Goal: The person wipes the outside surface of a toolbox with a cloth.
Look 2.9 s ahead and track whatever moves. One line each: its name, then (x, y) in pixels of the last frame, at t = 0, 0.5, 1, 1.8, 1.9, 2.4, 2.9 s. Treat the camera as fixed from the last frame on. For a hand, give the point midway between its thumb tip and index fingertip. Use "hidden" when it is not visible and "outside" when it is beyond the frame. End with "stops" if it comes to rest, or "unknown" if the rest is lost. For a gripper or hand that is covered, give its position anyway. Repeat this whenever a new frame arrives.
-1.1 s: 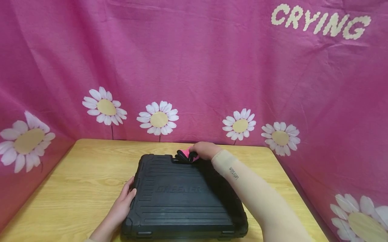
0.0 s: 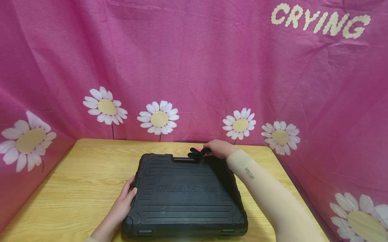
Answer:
pink cloth with black trim: (201, 153) (211, 152) (222, 153) (231, 162) (232, 163) (237, 171) (241, 181)
right hand: (209, 152) (218, 153) (227, 155) (234, 164) (234, 165) (237, 174) (241, 185)

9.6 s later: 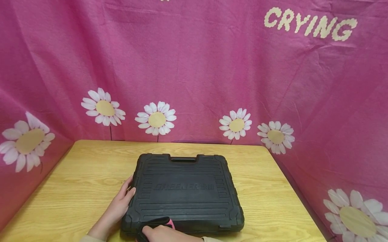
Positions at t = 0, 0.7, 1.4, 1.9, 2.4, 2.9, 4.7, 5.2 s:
pink cloth with black trim: (156, 225) (147, 226) (143, 226) (150, 230) (164, 225) (193, 206) hidden hidden
right hand: (149, 239) (141, 241) outside (153, 236) (172, 226) (203, 186) unknown

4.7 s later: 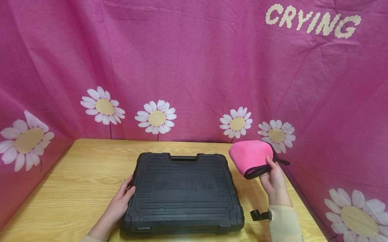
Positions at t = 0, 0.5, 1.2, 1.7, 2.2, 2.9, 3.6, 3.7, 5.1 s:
left hand: (139, 176) (139, 176) (141, 177) (141, 178) (142, 181) (143, 183) (142, 168) (144, 164) (148, 161)

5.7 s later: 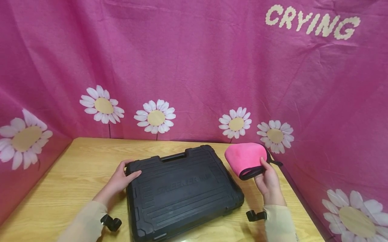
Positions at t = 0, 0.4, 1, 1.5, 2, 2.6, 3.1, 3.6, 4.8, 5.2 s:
left hand: (142, 164) (138, 167) (135, 172) (135, 176) (135, 178) (144, 170) (147, 169) (147, 169) (146, 178) (147, 181)

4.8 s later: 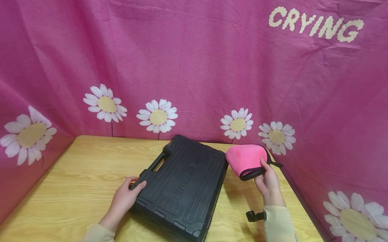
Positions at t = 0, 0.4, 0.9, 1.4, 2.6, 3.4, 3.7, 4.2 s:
left hand: (147, 177) (148, 180) (149, 179) (154, 171) (155, 173) (150, 175) stops

